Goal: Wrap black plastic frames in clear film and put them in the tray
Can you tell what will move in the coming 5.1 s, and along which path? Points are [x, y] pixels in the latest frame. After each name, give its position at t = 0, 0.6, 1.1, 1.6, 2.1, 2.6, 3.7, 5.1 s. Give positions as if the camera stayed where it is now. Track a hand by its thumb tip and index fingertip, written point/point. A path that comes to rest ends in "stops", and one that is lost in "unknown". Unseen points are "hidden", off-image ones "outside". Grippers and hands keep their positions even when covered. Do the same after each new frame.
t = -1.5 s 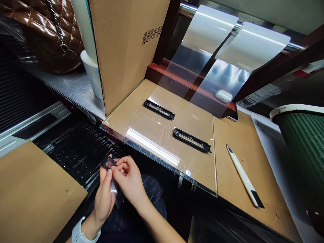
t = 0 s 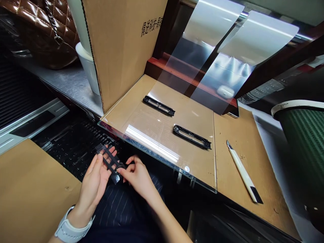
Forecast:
black plastic frame with clear film: [110, 162] [110, 163] [109, 167] [108, 172] [111, 166] [109, 167] [111, 172] [88, 190]
left hand: [100, 152]/[106, 146] [102, 151]/[108, 146] [97, 147]/[105, 144] [100, 151]/[106, 144] [106, 148]/[112, 146] [104, 141]/[110, 141] [103, 146]/[111, 145] [76, 197]/[101, 168]

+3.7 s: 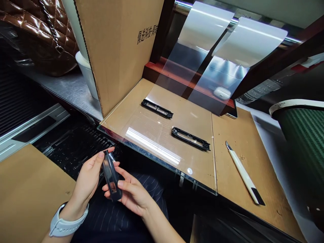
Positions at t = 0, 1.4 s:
black plastic frame with clear film: [111, 176] [89, 194]
left hand: [103, 150]/[111, 149] [76, 201]/[101, 172]
right hand: [118, 183]/[110, 167] [101, 191]/[86, 181]

